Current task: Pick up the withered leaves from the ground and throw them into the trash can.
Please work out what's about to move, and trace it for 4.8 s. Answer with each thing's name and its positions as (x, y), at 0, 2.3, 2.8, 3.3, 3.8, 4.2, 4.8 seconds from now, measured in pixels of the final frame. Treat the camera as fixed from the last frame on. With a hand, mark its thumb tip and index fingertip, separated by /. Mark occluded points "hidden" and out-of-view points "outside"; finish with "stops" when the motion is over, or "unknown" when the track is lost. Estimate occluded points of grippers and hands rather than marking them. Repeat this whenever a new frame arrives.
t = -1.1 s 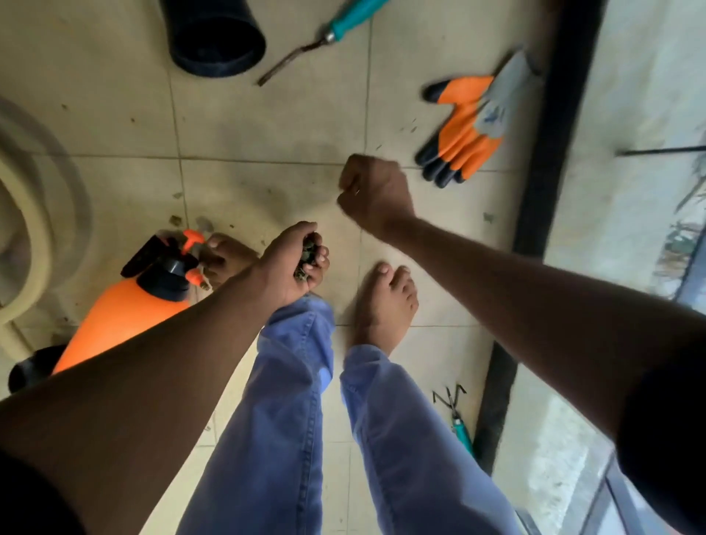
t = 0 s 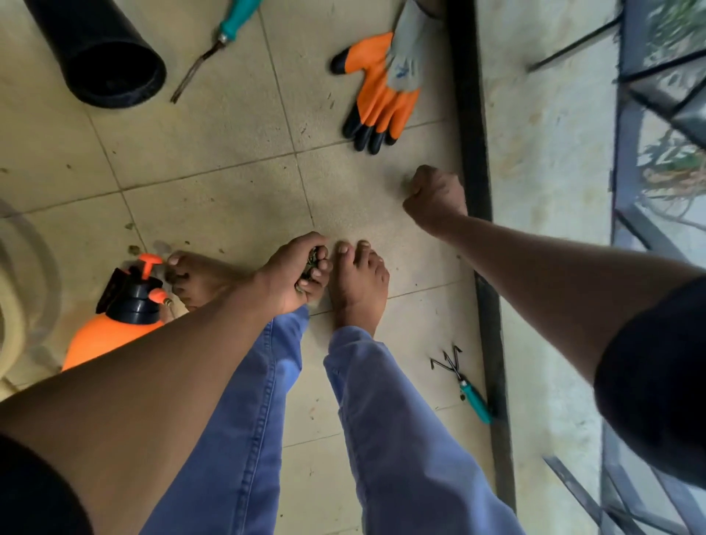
bunch of withered green leaves: (311, 266) (336, 423) (354, 436) (355, 461) (354, 460) (357, 510) outside
left hand: (329, 243)/(319, 255) (355, 403)/(350, 417) (372, 414)/(368, 431) (375, 439)/(370, 454) (371, 439)/(369, 456) (374, 463)/(366, 464) outside

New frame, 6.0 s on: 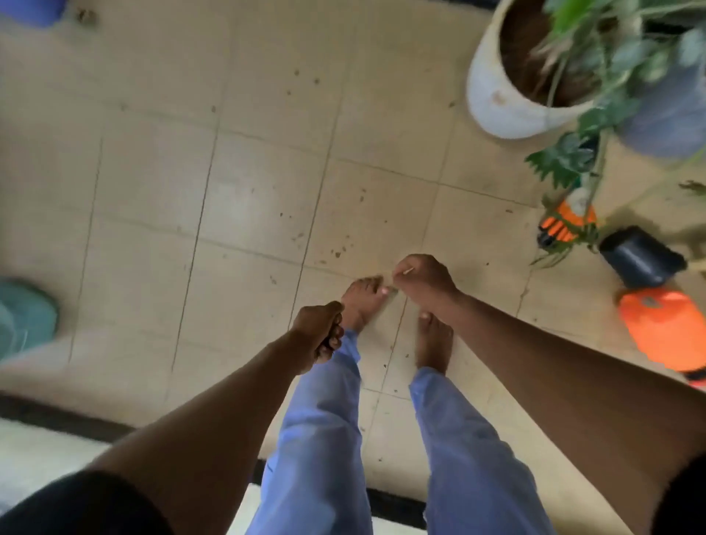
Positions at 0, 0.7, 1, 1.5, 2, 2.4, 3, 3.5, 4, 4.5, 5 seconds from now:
bunch of withered green leaves: (328, 340) (375, 420) (338, 440) (308, 421) (319, 427) (318, 438) (295, 432) (193, 448) (117, 330) (80, 210) (40, 98)
left hand: (341, 314)/(332, 324) (362, 390)/(359, 406) (317, 410)/(327, 423) (295, 403)/(295, 414) (307, 414)/(307, 424) (303, 426)/(304, 437) (281, 420)/(281, 430) (173, 426)/(172, 443) (110, 302)/(93, 319) (77, 181)/(63, 188) (45, 77)/(24, 79)
right hand: (399, 281)/(394, 280) (392, 366)/(392, 364) (337, 386)/(334, 382) (300, 360)/(293, 353) (290, 363)/(291, 364) (281, 406)/(280, 407) (265, 424)/(263, 422) (168, 459)/(178, 451) (101, 295)/(97, 298) (103, 141)/(101, 144) (58, 37)/(59, 37)

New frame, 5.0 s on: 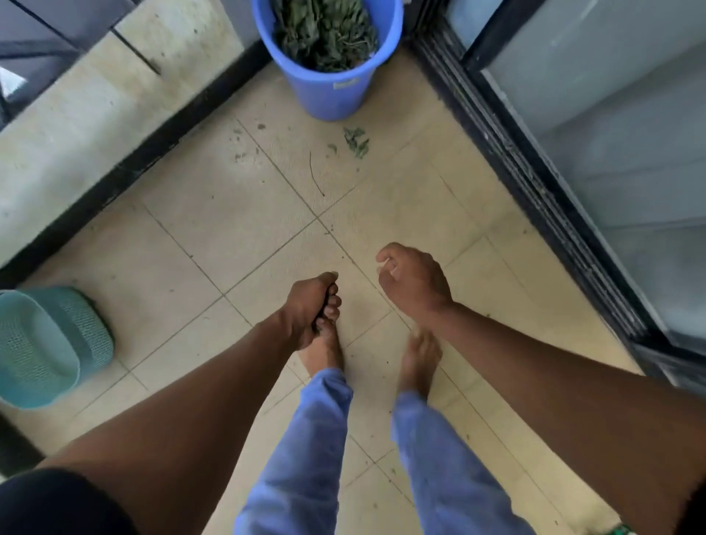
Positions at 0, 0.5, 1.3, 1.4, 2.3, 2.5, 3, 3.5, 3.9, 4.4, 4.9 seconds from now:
bunch of withered green leaves: (324, 309) (317, 238) (331, 227) (336, 221) (315, 222) (310, 232) (305, 256) (303, 264) (304, 247) (306, 121) outside
left hand: (335, 277)/(327, 292) (319, 218)/(318, 224) (330, 210)/(331, 214) (332, 204)/(334, 209) (313, 208)/(312, 207) (307, 216)/(303, 219) (306, 237)/(300, 243) (303, 245)/(298, 251) (296, 227)/(303, 225) (289, 112)/(295, 107) outside
right hand: (382, 272)/(378, 263) (368, 168)/(350, 151) (372, 162)/(362, 166) (356, 162)/(348, 162) (311, 197)/(315, 193) (320, 187)/(327, 153) (330, 189)/(319, 190) (328, 190)/(313, 186) (300, 225)/(287, 216) (307, 108)/(293, 59) outside

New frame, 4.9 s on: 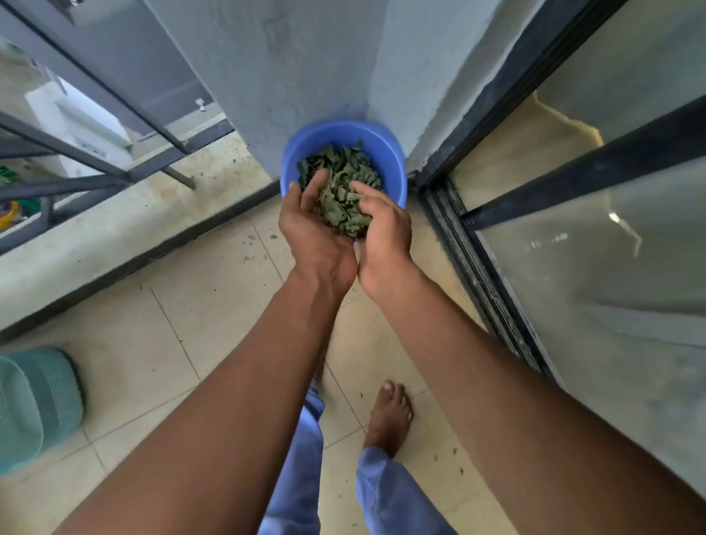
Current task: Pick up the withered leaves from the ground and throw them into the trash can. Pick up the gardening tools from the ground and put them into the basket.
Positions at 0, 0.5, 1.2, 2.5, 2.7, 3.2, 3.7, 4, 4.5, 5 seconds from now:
left hand: (302, 186)/(334, 176) (329, 102)/(352, 113) (458, 399)/(470, 415) outside outside outside outside outside outside outside
right hand: (361, 213)/(348, 187) (393, 136)/(377, 144) (496, 446)/(489, 428) outside outside outside outside outside outside outside

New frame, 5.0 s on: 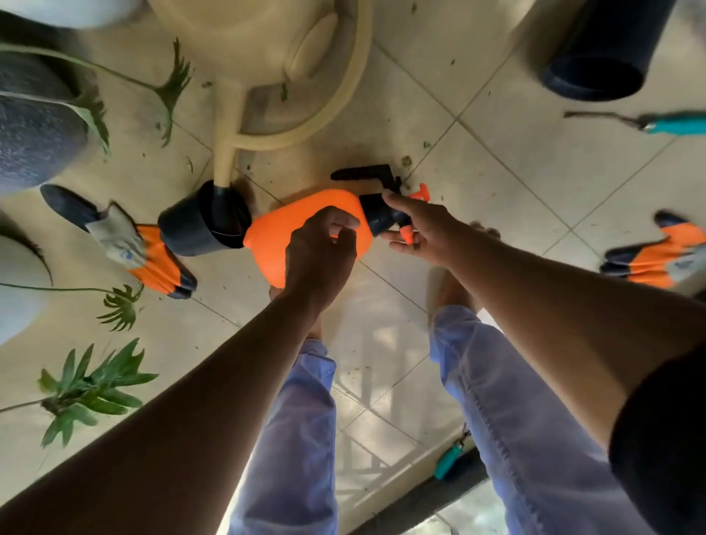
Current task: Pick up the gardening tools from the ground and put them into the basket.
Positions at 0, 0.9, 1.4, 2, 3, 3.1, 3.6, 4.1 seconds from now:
orange pump spray bottle: (309, 226) (327, 246) (257, 267) (232, 253) outside outside outside outside
beige watering can: (254, 33) (254, 33) (254, 33) outside (223, 480) (191, 528) outside outside
left hand: (343, 231)/(357, 224) (317, 264)/(306, 240) (214, 257)/(227, 312) (211, 248)/(234, 306) outside outside outside outside
right hand: (379, 197)/(389, 210) (299, 272)/(278, 192) (310, 130)/(290, 79) (424, 227)/(435, 219) outside/(199, 530) outside outside outside

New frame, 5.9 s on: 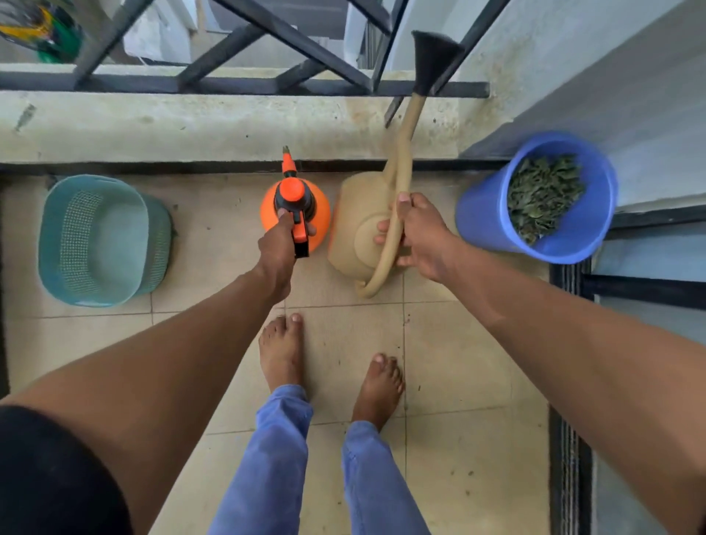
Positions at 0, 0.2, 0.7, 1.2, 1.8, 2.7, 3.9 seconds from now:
orange pump spray bottle: (296, 212) (305, 200) (337, 193) (338, 197) (334, 201) (334, 201) hidden
beige watering can: (367, 226) (379, 213) (406, 210) (405, 214) (406, 220) (406, 220) hidden
left hand: (290, 316)/(293, 327) (293, 316)/(295, 328) (341, 188)/(362, 213) (335, 204)/(362, 219) (336, 243)/(336, 248) outside outside
right hand: (403, 193)/(388, 203) (410, 172)/(394, 185) (433, 162)/(420, 175) (422, 195)/(427, 177) (431, 207)/(442, 177) outside outside

